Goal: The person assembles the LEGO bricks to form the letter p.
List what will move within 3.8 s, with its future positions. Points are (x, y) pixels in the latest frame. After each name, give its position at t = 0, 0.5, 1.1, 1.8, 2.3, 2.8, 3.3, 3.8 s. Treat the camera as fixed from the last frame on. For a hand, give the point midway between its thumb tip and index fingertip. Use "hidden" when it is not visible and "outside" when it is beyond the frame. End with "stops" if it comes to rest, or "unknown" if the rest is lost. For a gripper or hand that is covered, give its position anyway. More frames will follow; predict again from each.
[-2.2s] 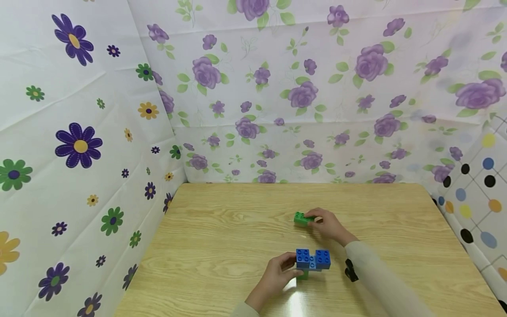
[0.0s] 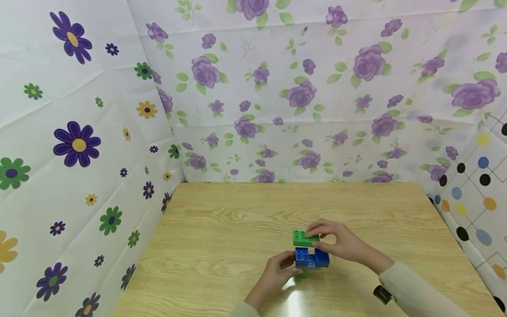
green 2x4 LEGO brick: (306, 238) (308, 247) (309, 250) (309, 252) (309, 252) (310, 253) (310, 251) (309, 247)
right hand: (305, 238) (307, 246) (308, 252) (308, 255) (309, 255) (325, 245) (322, 251) (321, 247)

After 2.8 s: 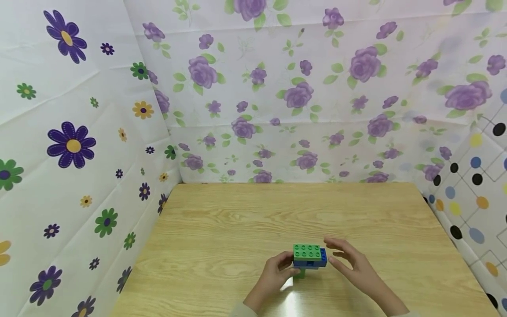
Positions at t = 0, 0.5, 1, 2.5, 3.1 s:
green 2x4 LEGO brick: (307, 253) (308, 251) (306, 247) (300, 223) (298, 224)
blue and green LEGO assembly: (307, 266) (307, 265) (306, 261) (299, 246) (297, 245)
left hand: (296, 259) (296, 258) (292, 255) (287, 239) (287, 241)
right hand: (323, 245) (319, 251) (319, 247) (311, 229) (307, 230)

